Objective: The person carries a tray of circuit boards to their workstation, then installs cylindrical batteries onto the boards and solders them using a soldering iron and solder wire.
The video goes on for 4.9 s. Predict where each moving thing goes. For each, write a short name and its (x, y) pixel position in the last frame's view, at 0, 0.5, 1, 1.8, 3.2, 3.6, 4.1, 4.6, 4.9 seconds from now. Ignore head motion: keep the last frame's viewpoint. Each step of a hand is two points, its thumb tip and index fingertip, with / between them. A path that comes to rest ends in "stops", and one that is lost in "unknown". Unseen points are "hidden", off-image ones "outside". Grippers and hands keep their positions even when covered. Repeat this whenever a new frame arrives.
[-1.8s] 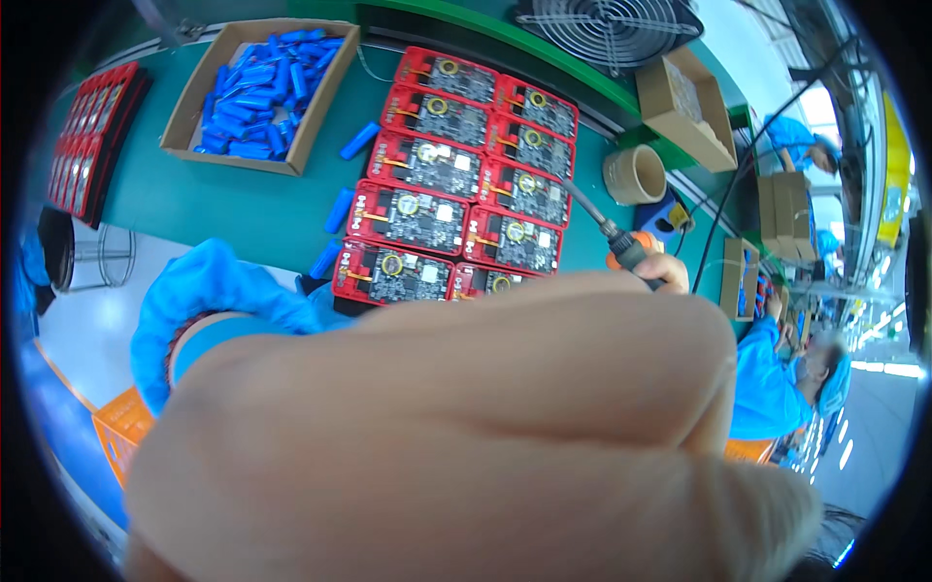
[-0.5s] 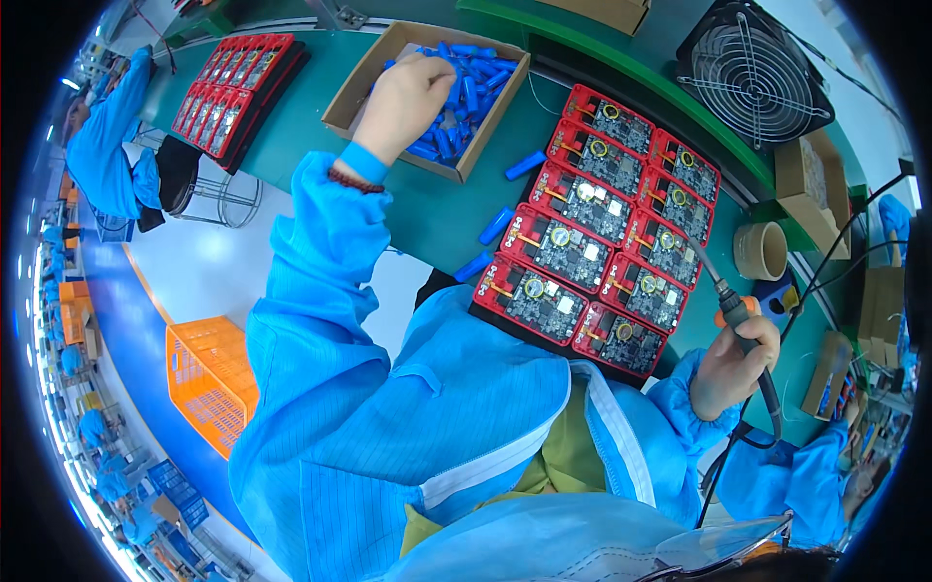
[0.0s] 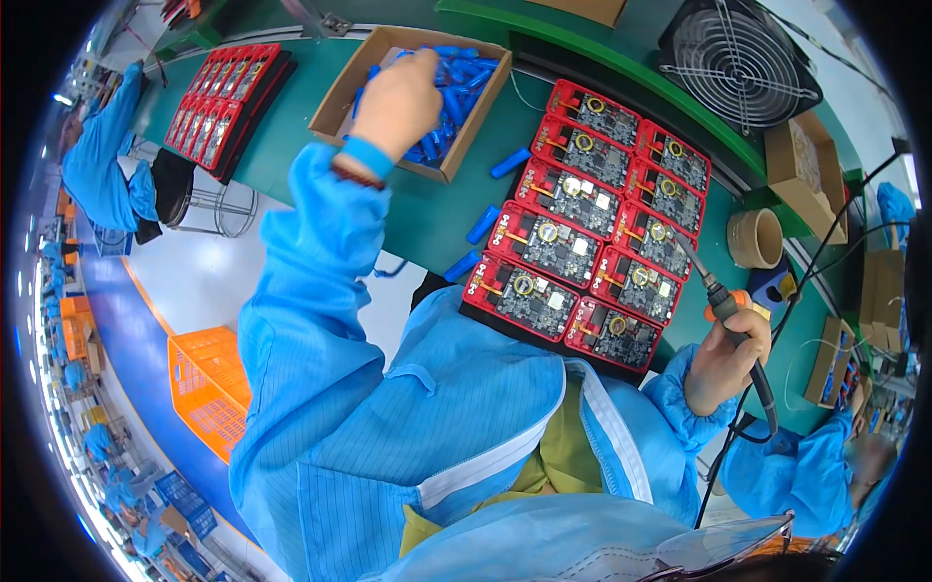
soldering iron: (722, 303) (696, 257) (675, 242) (668, 248) (834, 174) (704, 178) (634, 131) (625, 131) (625, 130)
blue cylindrical battery: hidden (595, 235) (591, 296) hidden hidden hidden hidden hidden hidden
left hand: (429, 79)/(429, 67) (591, 206)/(595, 203) (637, 266)/(632, 269) (635, 264)/(637, 261) (556, 136)/(553, 136) (566, 94)/(560, 92) (564, 110)/(558, 108) stops
right hand: (763, 349)/(729, 318) (681, 306)/(690, 275) (654, 272)/(668, 254) (651, 281)/(662, 260) (824, 167)/(830, 157) (730, 191)/(709, 186) (645, 122)/(629, 131) stops

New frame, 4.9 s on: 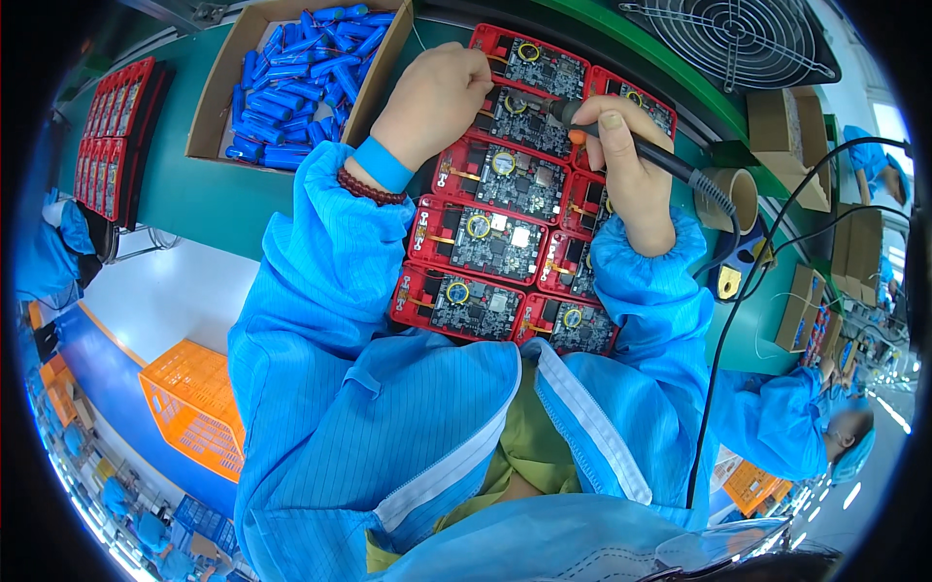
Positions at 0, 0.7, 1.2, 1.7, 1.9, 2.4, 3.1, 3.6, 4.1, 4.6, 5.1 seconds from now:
soldering iron: (577, 115) (575, 113) (571, 114) (612, 135) (649, 181) (711, 309) (683, 334) (647, 252) (655, 254) (633, 289) (646, 270)
blue cylindrical battery: hidden hidden hidden hidden hidden hidden (309, 128) (600, 287) (580, 295) (535, 358) hidden
left hand: (483, 81)/(477, 81) (482, 83)/(480, 80) (481, 83)/(479, 82) (480, 80)/(474, 80) (471, 79)/(466, 81) (298, 64)/(305, 51) (298, 112)/(316, 82) (580, 262)/(591, 244) (578, 280)/(582, 275) (596, 331)/(590, 329) (597, 293)/(600, 290)
right hand: (602, 109)/(576, 113) (605, 106)/(576, 109) (601, 108)/(574, 109) (653, 149)/(620, 137) (709, 231)/(661, 197) (752, 376)/(712, 310) (716, 394)/(682, 333) (596, 298)/(629, 287) (603, 303)/(641, 277) (615, 323)/(628, 321) (617, 304)/(635, 299)

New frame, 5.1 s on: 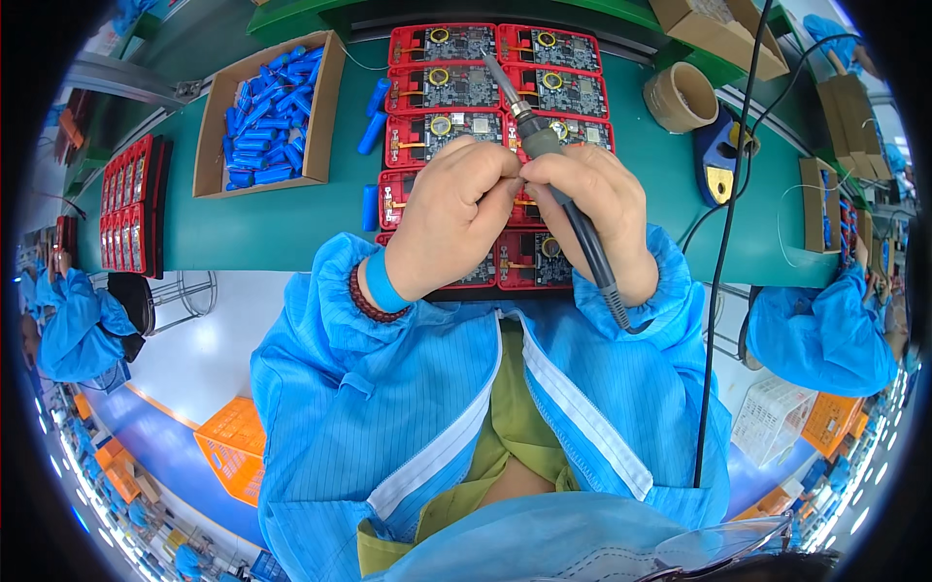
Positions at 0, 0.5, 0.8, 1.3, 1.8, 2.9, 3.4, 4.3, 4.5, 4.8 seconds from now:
soldering iron: (540, 143) (663, 120) (785, 35) outside (528, 28) (457, 19) stops
left hand: (512, 184)/(512, 180) (449, 136)/(453, 137) (437, 89)/(434, 94) (397, 38)/(394, 40) (404, 28)/(403, 31) stops
right hand: (537, 190)/(530, 166) (645, 164)/(648, 149) (757, 48)/(771, 39) (733, 13)/outside (544, 27)/(530, 35) (460, 4)/(456, 20) stops

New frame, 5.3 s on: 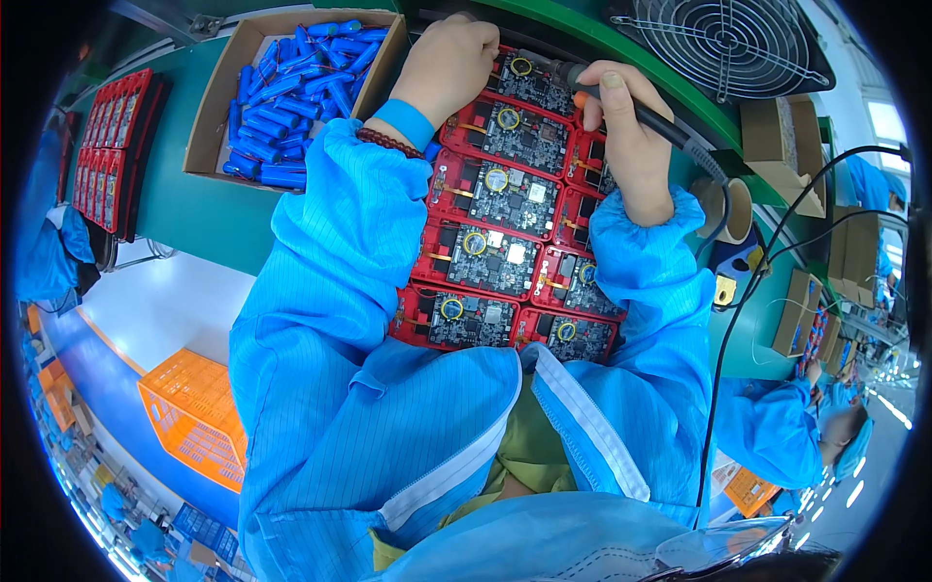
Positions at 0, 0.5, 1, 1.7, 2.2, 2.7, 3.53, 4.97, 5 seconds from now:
soldering iron: (584, 80) (704, 269) (722, 381) (701, 414) (664, 328) (650, 313) (706, 342) (637, 397) (635, 395)
blue cylindrical battery: hidden hidden hidden hidden (535, 347) (555, 386) hidden hidden hidden
left hand: (489, 45)/(488, 42) (474, 57)/(476, 52) (272, 57)/(282, 47) (264, 96)/(285, 65) (560, 310)/(558, 308) (601, 333)/(601, 327) (596, 337)/(600, 336) (563, 330)/(565, 330) (563, 329)/(565, 329)
right hand: (604, 75)/(580, 78) (747, 334)/(708, 282) (743, 446)/(725, 387) (720, 475)/(701, 414) (617, 382)/(652, 353) (618, 346)/(644, 337) (675, 348)/(691, 356) (644, 436)/(636, 406) (642, 433)/(634, 405)

